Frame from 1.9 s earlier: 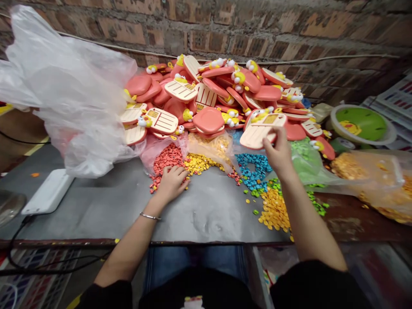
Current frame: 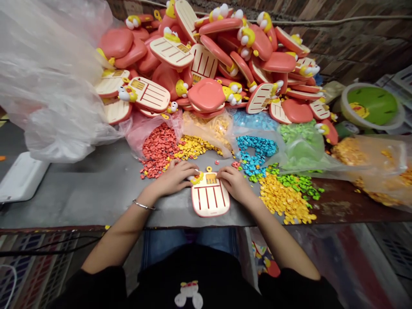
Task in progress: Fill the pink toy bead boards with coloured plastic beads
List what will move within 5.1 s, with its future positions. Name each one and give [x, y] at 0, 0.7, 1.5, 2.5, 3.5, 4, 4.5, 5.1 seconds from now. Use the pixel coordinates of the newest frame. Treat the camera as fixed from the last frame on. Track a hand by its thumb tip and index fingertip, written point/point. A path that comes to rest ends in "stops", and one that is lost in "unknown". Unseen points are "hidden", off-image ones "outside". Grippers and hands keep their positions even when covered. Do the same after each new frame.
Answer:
red plastic bead: hidden hidden [220, 177] [199, 204] stops
red plastic bead: hidden hidden hidden hidden [221, 179] [215, 189] [198, 197] [198, 197]
red plastic bead: hidden hidden hidden hidden hidden hidden [235, 166] [219, 178]
right hand: [219, 176]/[215, 180] [197, 202]/[191, 193] [220, 178]/[219, 181] [210, 193]/[208, 193] [223, 180]/[220, 182] [215, 189]/[212, 183] [231, 172]/[230, 171] [220, 181]/[215, 182]

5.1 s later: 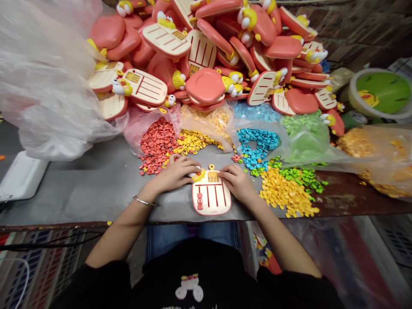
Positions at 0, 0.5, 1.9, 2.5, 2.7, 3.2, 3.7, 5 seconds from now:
red plastic bead: [220, 173] [205, 185] [195, 186] stops
yellow plastic bead: hidden hidden hidden [205, 182] [204, 203] stops
yellow plastic bead: hidden hidden hidden hidden hidden [223, 171] [220, 182] [204, 198]
right hand: [220, 176]/[215, 177] [210, 185]/[205, 176] [219, 170]/[215, 172] [209, 182]/[206, 182] [211, 184]/[209, 182] [222, 169]/[221, 170] [221, 182]/[217, 184] [217, 160]/[213, 159]

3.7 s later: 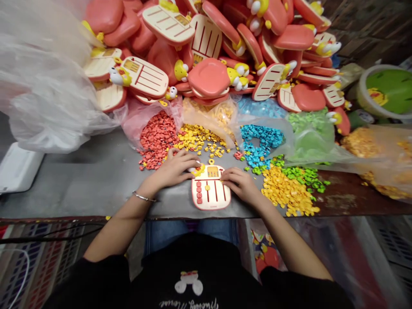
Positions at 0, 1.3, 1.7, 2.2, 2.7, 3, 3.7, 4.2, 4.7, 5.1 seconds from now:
yellow plastic bead: [221, 179] [205, 196] stops
yellow plastic bead: hidden hidden [226, 165] [221, 172] [218, 179] [203, 182] [205, 189] stops
yellow plastic bead: hidden hidden hidden hidden hidden hidden hidden [219, 167] [217, 180] [205, 184]
right hand: [222, 180]/[219, 181] [219, 157]/[214, 155] [227, 165]/[224, 164] [222, 175]/[219, 175] [213, 179]/[218, 180] [202, 180]/[205, 181] [215, 155]/[211, 157] [221, 168]/[219, 170] [216, 180]/[214, 181] [223, 174]/[218, 171]

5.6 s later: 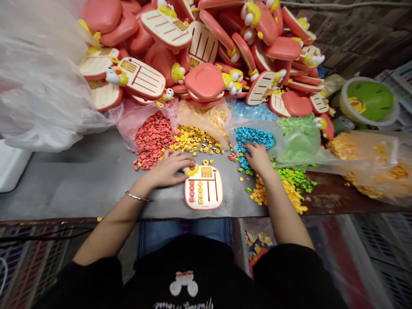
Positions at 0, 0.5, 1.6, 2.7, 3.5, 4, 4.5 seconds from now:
blue plastic bead: hidden [240, 155] [207, 179] [209, 201] stops
blue plastic bead: hidden hidden hidden [214, 170] [215, 172] [210, 181] [209, 196]
right hand: [246, 152]/[241, 147] [239, 154]/[238, 153] [208, 179]/[204, 177] [217, 174]/[212, 175] [215, 173]/[211, 172] [213, 181]/[208, 180] [226, 184]/[221, 180]

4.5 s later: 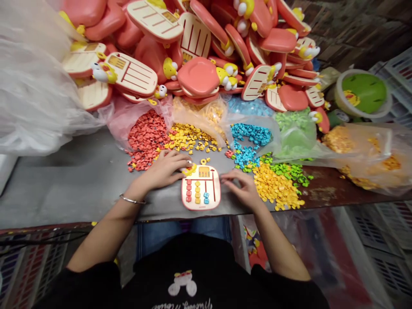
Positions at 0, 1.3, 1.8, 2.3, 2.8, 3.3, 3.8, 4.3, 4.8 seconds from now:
blue plastic bead: hidden [204, 181] [206, 189] stops
blue plastic bead: hidden hidden hidden hidden [213, 173] [208, 179] [205, 181] stops
right hand: [223, 182]/[218, 178] [206, 183]/[203, 174] [237, 162]/[234, 161] [213, 170]/[209, 171] [213, 177]/[210, 179] [209, 180]/[206, 180] [208, 181]/[202, 169] [225, 186]/[223, 171] [227, 178]/[223, 177]

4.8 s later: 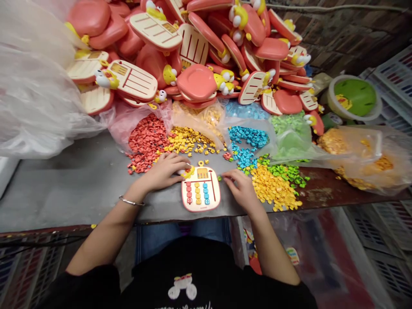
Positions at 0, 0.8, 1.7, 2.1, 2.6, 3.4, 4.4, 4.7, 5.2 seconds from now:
green plastic bead: [220, 179] hidden [216, 200] stops
green plastic bead: hidden hidden [222, 168] [219, 179] [214, 193] stops
right hand: [226, 179]/[221, 179] [210, 176]/[203, 174] [224, 171]/[223, 170] [210, 171]/[205, 167] [227, 174]/[222, 173] [230, 159]/[226, 158] [244, 158]/[240, 160] [243, 164]/[239, 164] [246, 163]/[241, 162]

